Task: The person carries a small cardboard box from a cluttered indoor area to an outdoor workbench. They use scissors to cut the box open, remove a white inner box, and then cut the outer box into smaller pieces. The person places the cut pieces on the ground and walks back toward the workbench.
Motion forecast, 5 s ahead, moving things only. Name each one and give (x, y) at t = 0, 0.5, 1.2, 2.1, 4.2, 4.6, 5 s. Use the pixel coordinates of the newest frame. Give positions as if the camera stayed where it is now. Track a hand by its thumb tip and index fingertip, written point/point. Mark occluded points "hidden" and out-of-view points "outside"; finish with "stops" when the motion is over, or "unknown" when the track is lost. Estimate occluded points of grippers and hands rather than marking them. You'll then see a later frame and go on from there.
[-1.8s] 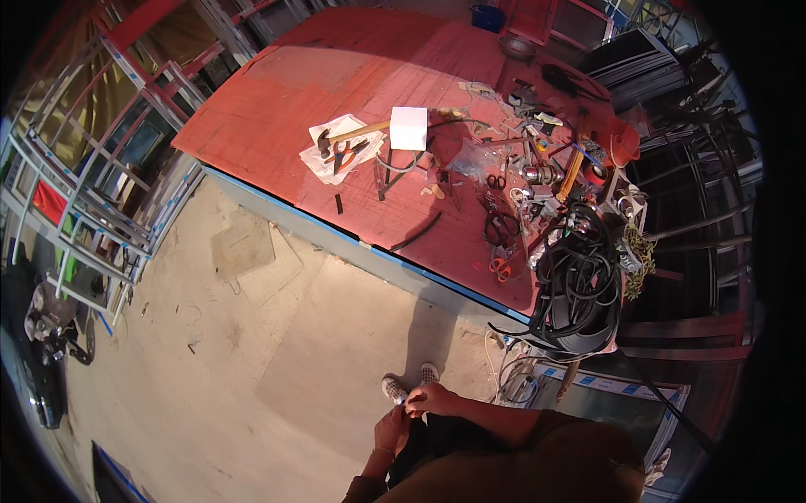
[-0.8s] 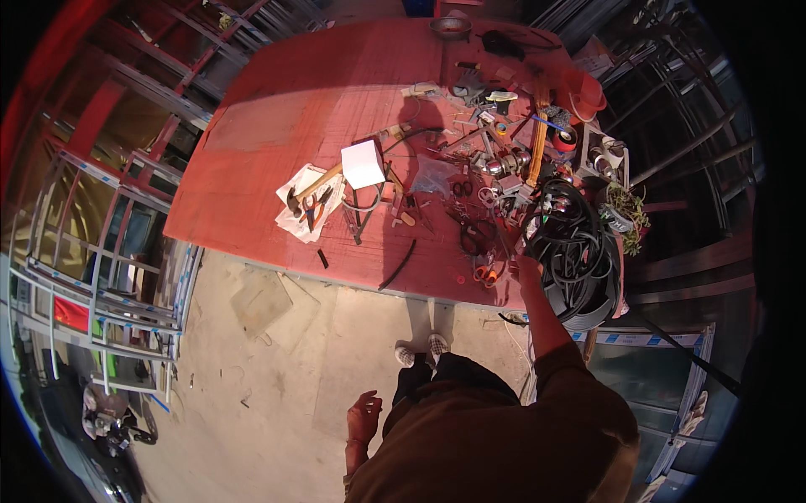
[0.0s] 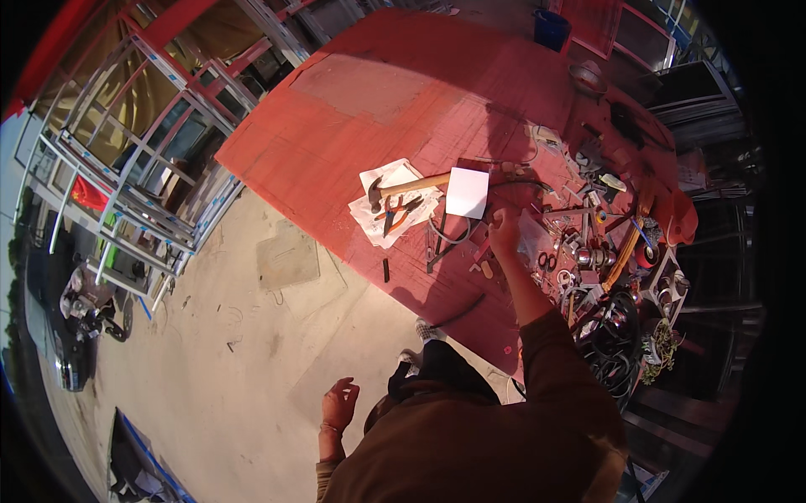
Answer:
small white cardboard box: (467, 192) (467, 190) (318, 287) (162, 360) (94, 338) (93, 327) (91, 316)
left hand: (358, 388)/(353, 380) (362, 391)/(357, 386) (299, 409)/(295, 404) (213, 440)/(217, 440) (107, 389)/(110, 391) (92, 373)/(94, 374) (90, 363)/(91, 364)
right hand: (494, 226)/(497, 217) (488, 204)/(492, 195) (347, 296)/(346, 287) (165, 353)/(163, 349) (93, 335)/(92, 333) (92, 326)/(91, 323) (89, 313)/(89, 311)

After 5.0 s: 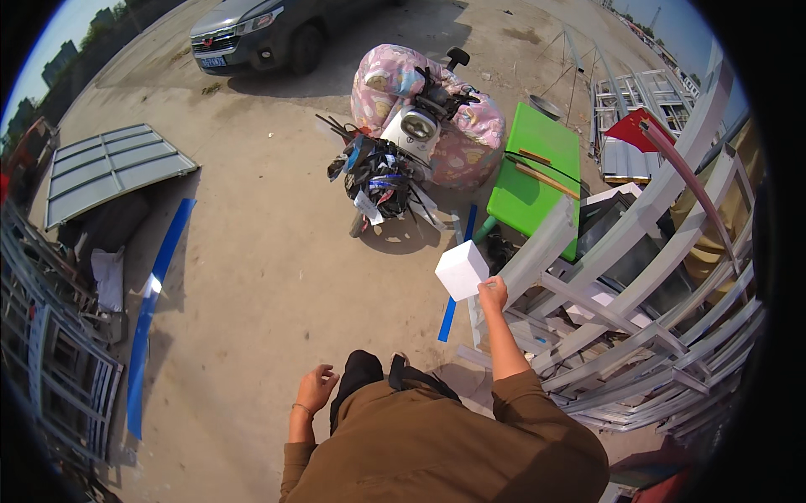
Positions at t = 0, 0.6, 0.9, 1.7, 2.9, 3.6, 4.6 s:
small white cardboard box: (462, 270) (439, 201) (429, 193) (415, 181) (402, 181) hidden hidden
black wire basket lid: (383, 172) (383, 172) (383, 172) (409, 155) (405, 160) (414, 191) hidden
left hand: (337, 376)/(331, 368) (361, 205)/(360, 185) (388, 160)/(384, 139) (402, 124)/(401, 117) (404, 133)/(401, 126) (375, 181)/(368, 178) (227, 354)/(233, 356)
right hand: (481, 286)/(488, 284) (454, 212)/(460, 211) (442, 204)/(447, 203) (424, 178)/(431, 180) (406, 192)/(409, 190) (427, 221)/(430, 222) (236, 236)/(236, 235)

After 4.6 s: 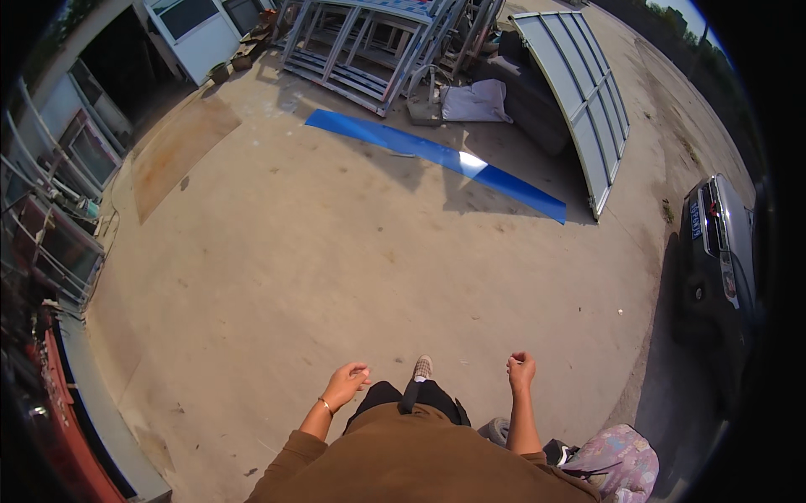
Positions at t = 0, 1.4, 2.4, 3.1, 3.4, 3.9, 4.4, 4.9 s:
left hand: (367, 371)/(367, 367) (303, 112)/(304, 120) (291, 57)/(292, 63) (305, 54)/(306, 60) (311, 55)/(312, 61) (313, 81)/(313, 84) (299, 73)/(301, 75) (261, 63)/(264, 65)
right hand: (512, 360)/(514, 357) (425, 147)/(425, 150) (405, 98)/(405, 100) (397, 96)/(397, 98) (396, 92)/(395, 94) (405, 81)/(405, 82) (345, 55)/(345, 57) (307, 63)/(309, 65)

